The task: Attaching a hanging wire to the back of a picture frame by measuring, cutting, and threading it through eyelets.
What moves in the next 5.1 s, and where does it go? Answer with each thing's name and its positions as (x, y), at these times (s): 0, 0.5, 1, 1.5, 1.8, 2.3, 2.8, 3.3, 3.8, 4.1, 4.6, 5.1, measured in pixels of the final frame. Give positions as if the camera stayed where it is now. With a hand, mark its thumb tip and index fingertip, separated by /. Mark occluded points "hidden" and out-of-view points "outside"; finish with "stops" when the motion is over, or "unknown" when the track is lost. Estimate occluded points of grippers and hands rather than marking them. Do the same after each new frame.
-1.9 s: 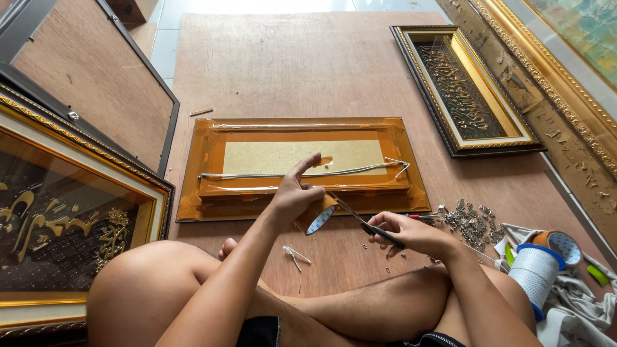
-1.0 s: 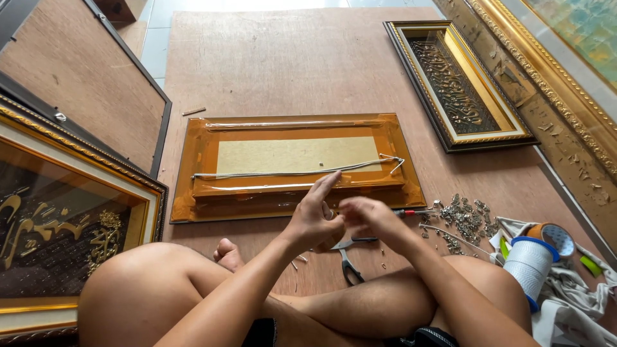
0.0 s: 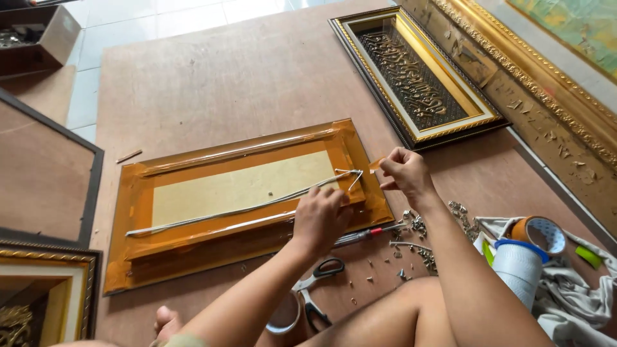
small piece of brown tape: (376, 166) (360, 157) (352, 162) (345, 164) (345, 164) (341, 168) (342, 169) (341, 170) (344, 172) stops
left hand: (351, 212)/(344, 204) (348, 176)/(343, 173) (334, 170)/(332, 169) (336, 166)/(333, 168) (336, 166)/(332, 168) (333, 166)/(331, 167) (334, 164)/(332, 168) (336, 165)/(332, 169) (336, 166)/(333, 170) (336, 165)/(333, 169) (335, 164)/(332, 169) (337, 182)/(333, 181)
right hand: (379, 164)/(386, 170) (365, 155)/(367, 145) (352, 159)/(347, 150) (343, 168)/(338, 150) (342, 169)/(338, 148) (347, 172)/(337, 147) (342, 172)/(339, 145) (338, 173)/(337, 144) (340, 175)/(338, 148) (340, 172)/(337, 152) (343, 171)/(340, 152) (348, 170)/(345, 169)

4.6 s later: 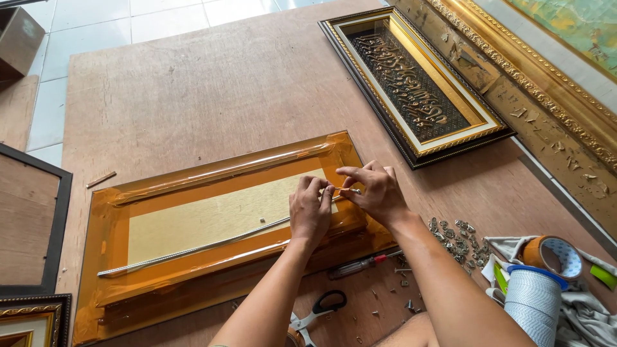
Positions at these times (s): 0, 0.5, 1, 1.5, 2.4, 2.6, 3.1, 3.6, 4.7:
small piece of brown tape: (341, 190) (346, 192) (343, 194) (343, 188) (338, 190) (340, 193) (339, 192) (339, 189) (338, 204)
left hand: (333, 186)/(329, 190) (334, 202)/(330, 201) (341, 205)/(337, 197) (337, 192)/(336, 199) (334, 188)/(332, 199) (335, 189)/(334, 198) (333, 189)/(333, 198) (334, 189)/(334, 198) (331, 211)/(326, 214)
right hand: (341, 192)/(337, 172) (347, 191)/(343, 190) (345, 199)/(343, 191) (350, 193)/(347, 191) (345, 192)/(340, 191) (346, 203)/(342, 197) (344, 197)/(338, 189) (343, 186)/(340, 183) (343, 204)/(344, 201)

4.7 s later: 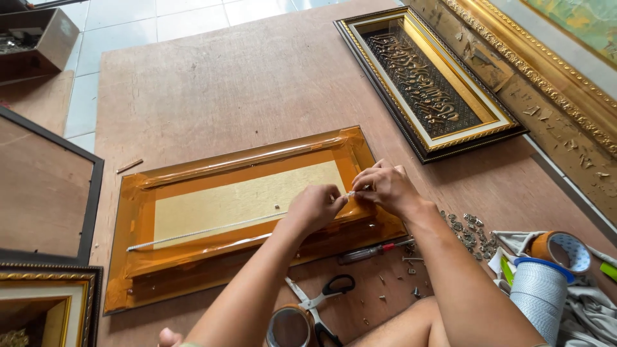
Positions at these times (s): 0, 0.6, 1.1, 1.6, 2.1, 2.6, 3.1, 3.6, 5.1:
black and gold calligraphy frame with taped back: (253, 215) (253, 215) (228, 183) (199, 73) outside outside outside outside outside
white hanging cord: (246, 224) (248, 244) hidden hidden hidden hidden hidden hidden hidden
left hand: (344, 200)/(338, 204) (291, 272)/(295, 232) (294, 190)/(278, 175) outside/(32, 60) unknown
right hand: (356, 195)/(356, 192) (359, 260)/(363, 264) (360, 202)/(353, 205) (377, 74)/(382, 67) outside/(102, 12) outside outside outside outside

